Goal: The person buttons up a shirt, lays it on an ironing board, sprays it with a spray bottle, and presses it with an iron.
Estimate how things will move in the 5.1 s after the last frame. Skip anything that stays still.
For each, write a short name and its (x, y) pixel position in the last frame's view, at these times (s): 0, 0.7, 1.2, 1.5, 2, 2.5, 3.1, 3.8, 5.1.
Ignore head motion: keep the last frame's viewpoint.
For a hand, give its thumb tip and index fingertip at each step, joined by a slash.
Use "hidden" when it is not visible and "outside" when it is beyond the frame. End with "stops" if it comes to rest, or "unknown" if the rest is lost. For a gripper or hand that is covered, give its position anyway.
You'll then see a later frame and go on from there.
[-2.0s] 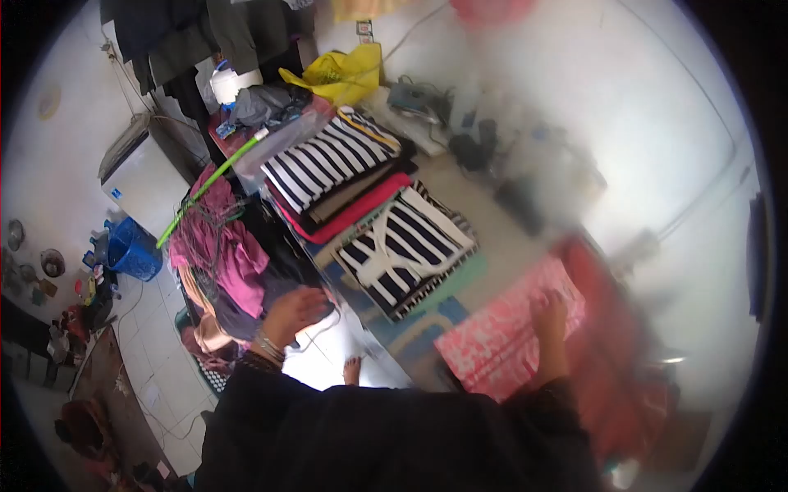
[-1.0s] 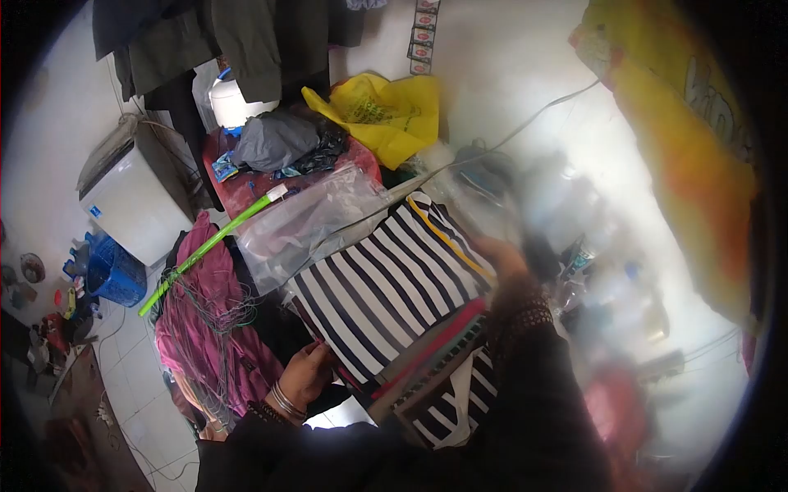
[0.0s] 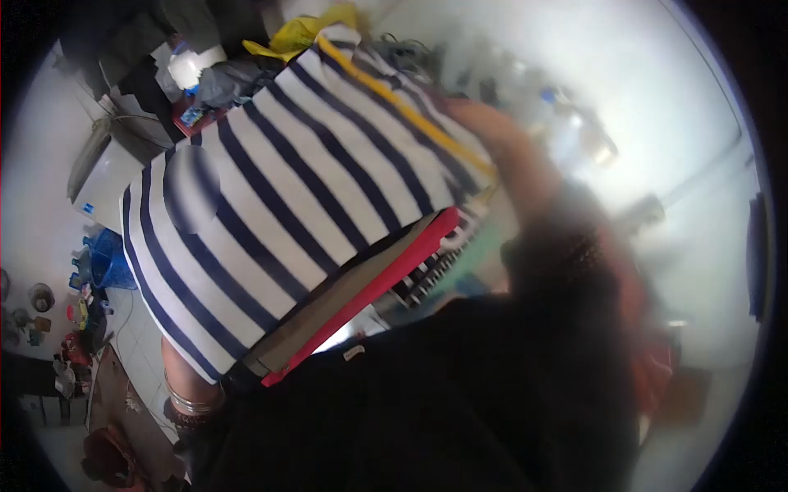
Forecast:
stack of folded clothes with yellow-trimmed striped top: (302, 209) (605, 338) (574, 327) (559, 316) (574, 339) (568, 319) (564, 283) (300, 144) (457, 309)
left hand: (172, 319)/(192, 295) (534, 360)/(520, 343) (516, 359)/(493, 350) (502, 358)/(488, 344) (506, 359)/(495, 354) (510, 361)/(500, 344) (455, 333)/(438, 299) (277, 200)/(264, 191) (481, 436)/(497, 419)
right hand: (436, 110)/(422, 112) (616, 260)/(606, 254) (597, 246)/(587, 239) (589, 242)/(581, 234) (615, 264)/(601, 259) (585, 248)/(575, 243) (623, 192)/(611, 179) (398, 94)/(393, 89) outside/(527, 489)

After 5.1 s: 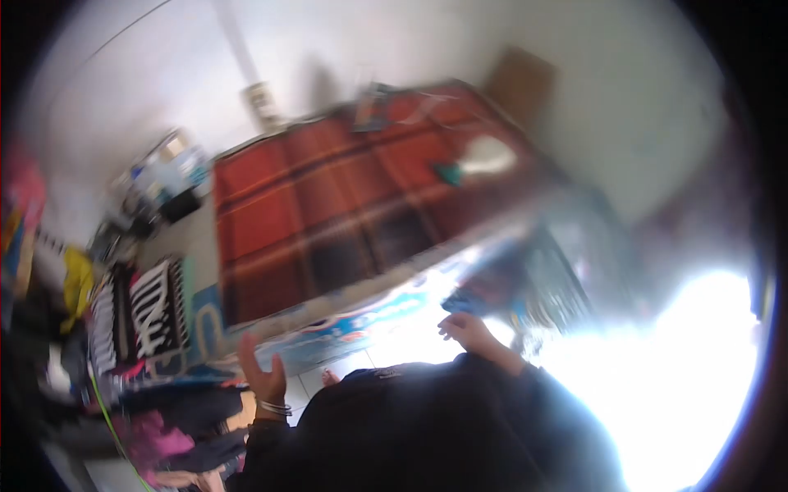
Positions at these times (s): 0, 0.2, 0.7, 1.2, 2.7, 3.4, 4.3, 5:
white shirt with dark collar band: hidden (590, 247) (590, 247) (574, 231) (717, 219) (687, 161) (667, 236) (566, 305)
left hand: (274, 358)/(253, 338) (383, 316)/(384, 293) (466, 256)/(466, 232) (497, 238)/(502, 221) (670, 198)/(664, 194) unknown
right hand: (443, 325)/(440, 326) (525, 319)/(519, 320) (582, 276)/(578, 277) (558, 249)/(556, 248) unknown

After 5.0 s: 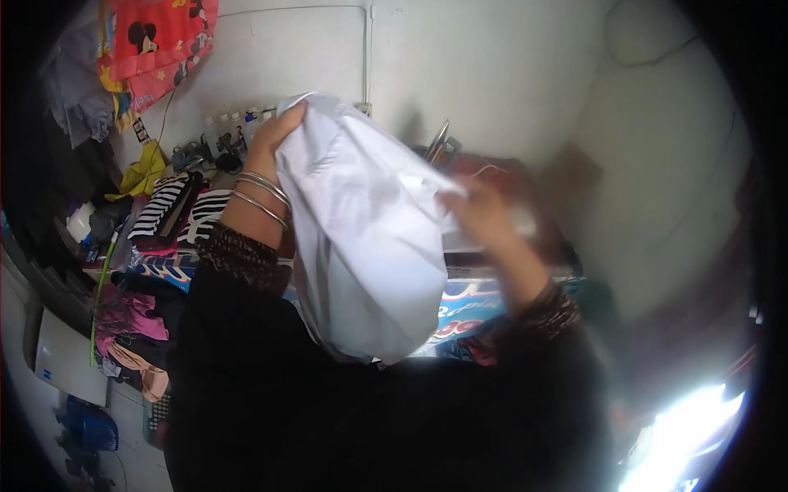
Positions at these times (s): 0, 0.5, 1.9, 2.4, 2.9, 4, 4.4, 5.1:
white shirt with dark collar band: (367, 228) (411, 207) (427, 258) (426, 278) (419, 255) (577, 375) (611, 355) (506, 290)
left hand: (298, 99)/(311, 107) (341, 104)/(322, 84) (377, 151)/(372, 124) (437, 192)/(447, 150) (386, 173)/(403, 157) (458, 458)/(488, 454) (453, 431)/(496, 404) (465, 308)/(460, 295)
right hand: (438, 194)/(441, 191) (530, 135)/(517, 131) (515, 179)/(495, 186) (459, 151)/(443, 157) (492, 216)/(491, 200) (561, 242)/(556, 229) (559, 158)/(552, 144) (487, 141)/(475, 122)

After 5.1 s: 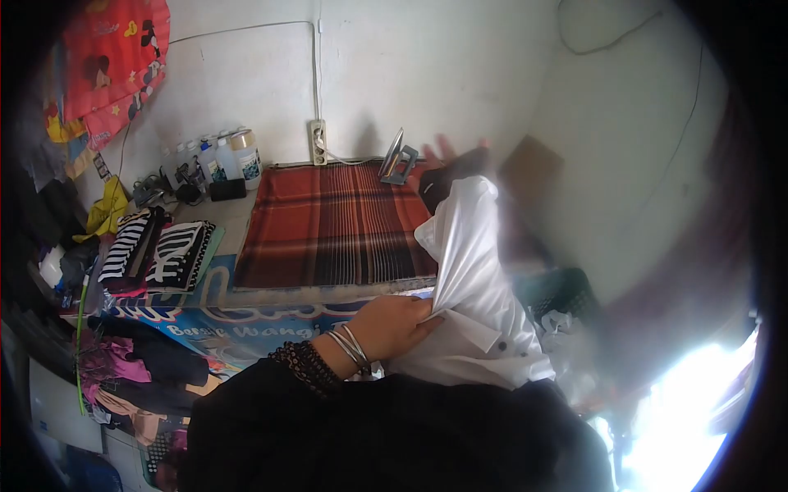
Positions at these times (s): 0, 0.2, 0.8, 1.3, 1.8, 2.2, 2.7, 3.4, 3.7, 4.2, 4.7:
white shirt with dark collar band: (474, 301) (458, 292) (355, 294) (319, 267) (351, 267) (400, 284) (365, 290) (415, 270) (461, 355) (486, 398) (537, 333)
left hand: (437, 322)/(430, 309) (408, 313)/(401, 301) (204, 216)/(198, 217) (205, 186)/(197, 188) (224, 180)/(215, 178) (374, 245)/(370, 220) (385, 299)/(394, 303) (375, 274)/(388, 272) (363, 262)/(376, 241) (570, 222)/(554, 194) (580, 225)/(564, 201)
right hand: (440, 160)/(427, 140) (416, 174)/(404, 151) (499, 240)/(498, 228) (617, 240)/(616, 224) (622, 234)/(631, 221) (427, 225)/(423, 212) (319, 224)/(311, 225) (476, 218)/(443, 199) (625, 301)/(615, 284) (656, 348)/(646, 342) (531, 317)/(532, 320)

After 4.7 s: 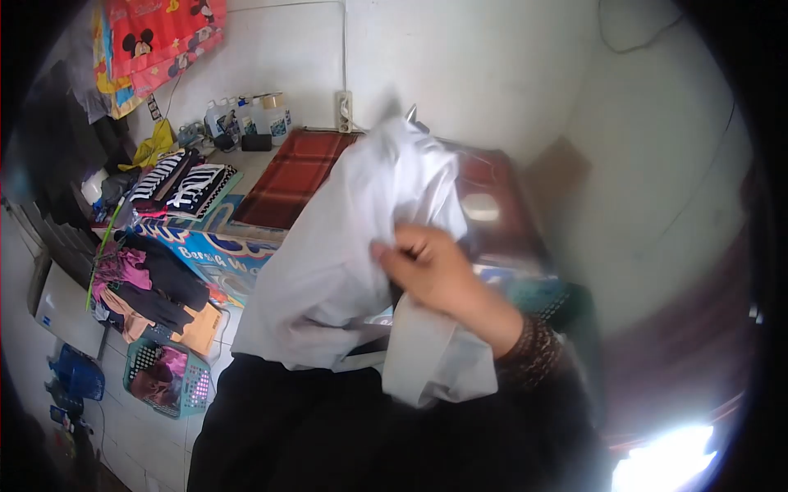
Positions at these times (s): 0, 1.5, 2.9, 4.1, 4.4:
white shirt with dark collar band: (357, 264) (363, 303) (467, 273) (358, 272) (328, 252)
left hand: (380, 128)/(406, 119) (429, 238)/(447, 229) (114, 279)/(112, 272) (337, 237)/(342, 226) (258, 162)/(257, 155)
right hand: (375, 254)/(394, 267) (431, 239)/(430, 243) (581, 210)/(576, 212) (387, 248)/(380, 242) (400, 273)/(407, 263)

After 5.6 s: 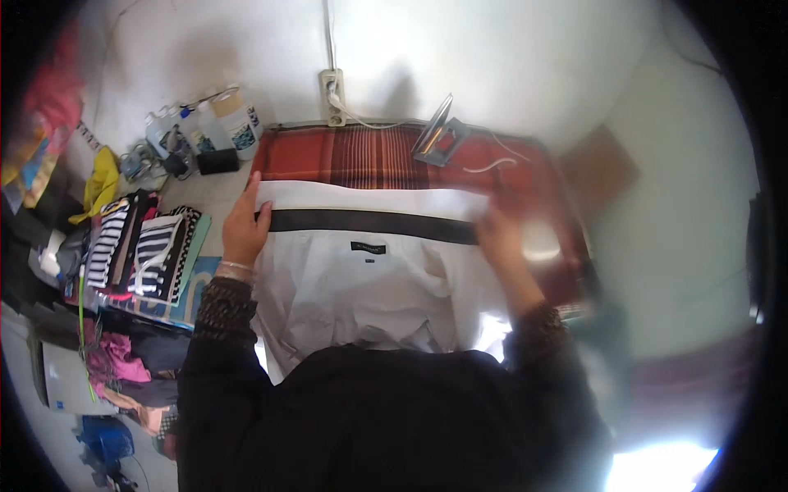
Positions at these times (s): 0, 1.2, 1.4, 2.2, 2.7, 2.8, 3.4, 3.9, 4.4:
white shirt with dark collar band: (369, 277) (347, 273) (339, 274) (370, 274) (363, 266) (365, 265) (340, 269) (332, 275) (338, 272)
white spray bottle with green nozzle: (537, 242) (384, 207) (358, 203) (544, 251) (526, 241) (521, 238) (481, 218) stops
clothes iron: (440, 135) (440, 135) (440, 135) (440, 135) (426, 133) (404, 134) (389, 230) (322, 220) (348, 225)
left hand: (269, 203)/(253, 172) (271, 238)/(270, 237) (270, 238)/(269, 237) (284, 231)/(276, 232) stops
right hand: (477, 216)/(485, 220) (361, 209)/(357, 203) (343, 211)/(338, 205) (512, 241)/(515, 222) (435, 125)/(440, 120) (410, 135)/(413, 128) (388, 220)/(400, 209) (317, 217)/(329, 204) (346, 226)/(359, 214)

